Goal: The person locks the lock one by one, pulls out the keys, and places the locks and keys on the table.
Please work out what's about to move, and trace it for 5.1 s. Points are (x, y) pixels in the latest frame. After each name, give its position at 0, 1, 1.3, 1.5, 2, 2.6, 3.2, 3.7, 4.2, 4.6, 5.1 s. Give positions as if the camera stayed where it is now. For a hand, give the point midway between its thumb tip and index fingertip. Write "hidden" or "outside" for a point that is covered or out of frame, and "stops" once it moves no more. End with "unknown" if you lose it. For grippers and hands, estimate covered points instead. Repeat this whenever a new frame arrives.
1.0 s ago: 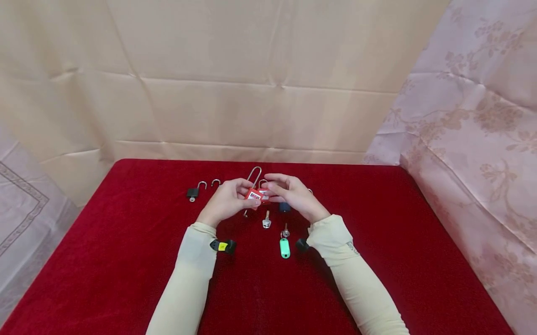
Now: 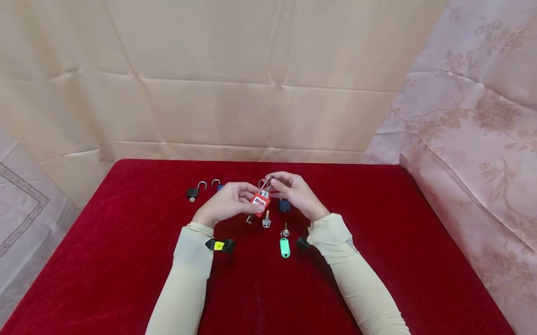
red padlock with white label: (261, 199) (258, 195) (258, 195) (258, 195) (259, 194) (257, 186) (259, 186) (261, 185) (265, 177) stops
silver key on a ring: (250, 218) (246, 213) (247, 213) (248, 212) (253, 212) (255, 203) (256, 204) (258, 202) (261, 193) stops
left hand: (263, 201) (258, 194) (259, 194) (259, 193) (257, 192) (254, 184) (257, 185) (257, 184) (261, 189) stops

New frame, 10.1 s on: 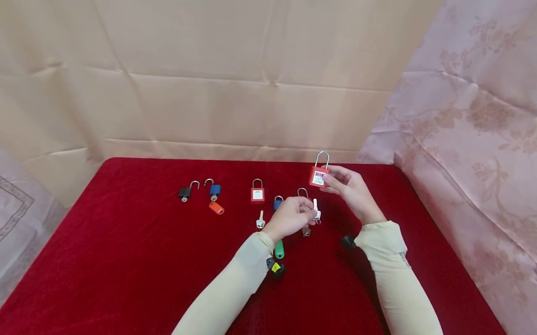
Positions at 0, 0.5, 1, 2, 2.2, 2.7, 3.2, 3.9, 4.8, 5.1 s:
red padlock with white label: (319, 175) (323, 177) (322, 179) (321, 181) (321, 181) (324, 182) (324, 187) (323, 193) (321, 197) (320, 199)
silver key on a ring: (316, 212) (323, 222) (320, 226) (323, 228) (323, 227) (323, 227) (323, 227) (323, 227) hidden hidden
left hand: (318, 213) (325, 223) (322, 224) (324, 227) (324, 225) (320, 205) (323, 201) (331, 207) stops
right hand: (324, 173) (328, 175) (327, 177) (326, 179) (326, 179) (329, 179) (328, 184) (326, 191) (324, 196) (324, 196)

